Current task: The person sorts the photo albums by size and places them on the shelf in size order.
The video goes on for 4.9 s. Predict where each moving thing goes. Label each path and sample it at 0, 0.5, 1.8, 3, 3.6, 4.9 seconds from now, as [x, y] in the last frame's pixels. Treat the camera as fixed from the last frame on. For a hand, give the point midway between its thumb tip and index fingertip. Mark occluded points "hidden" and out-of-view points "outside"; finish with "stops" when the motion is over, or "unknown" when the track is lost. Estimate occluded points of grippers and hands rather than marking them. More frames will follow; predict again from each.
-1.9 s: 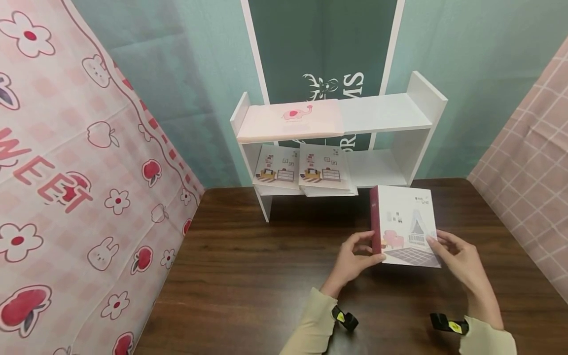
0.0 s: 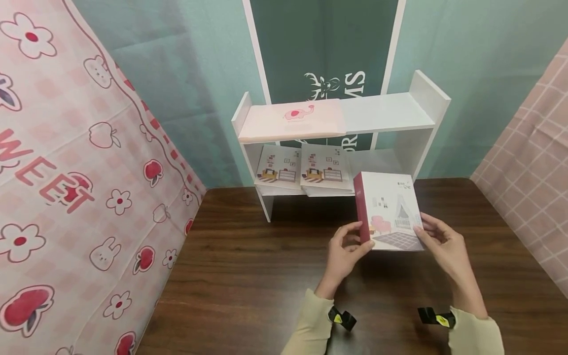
white photo album with red spine: [389, 210] [389, 206] [390, 199] [388, 196] [387, 193] [387, 189]
left hand: [376, 236] [376, 229] [383, 222] [382, 223] [380, 220] [379, 218]
right hand: [428, 225] [431, 227] [421, 237] [421, 229] [418, 225] [422, 221]

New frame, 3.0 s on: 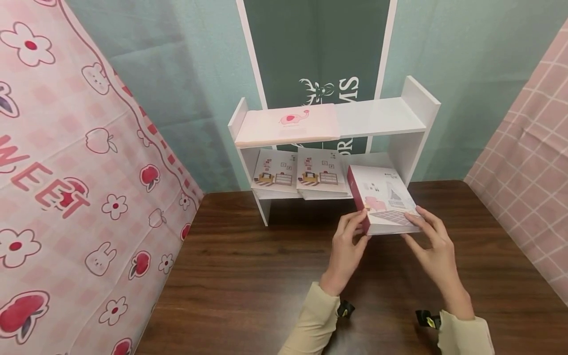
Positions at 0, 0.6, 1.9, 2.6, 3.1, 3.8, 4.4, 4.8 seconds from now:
white photo album with red spine: [382, 198] [381, 195] [381, 191] [380, 189] [380, 186] [379, 184] stops
left hand: [377, 224] [375, 221] [374, 219] [371, 215] [371, 213] [369, 211] stops
right hand: [415, 230] [412, 226] [416, 222] [414, 221] [412, 218] [410, 215] stops

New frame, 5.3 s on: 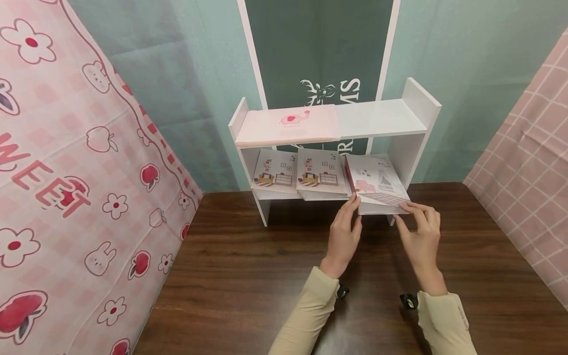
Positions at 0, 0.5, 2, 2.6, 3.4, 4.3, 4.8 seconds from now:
white photo album with red spine: [377, 181] [376, 180] [374, 176] [374, 174] [372, 171] stops
right hand: [408, 212] [407, 210] [404, 207] [400, 207] [398, 206] stops

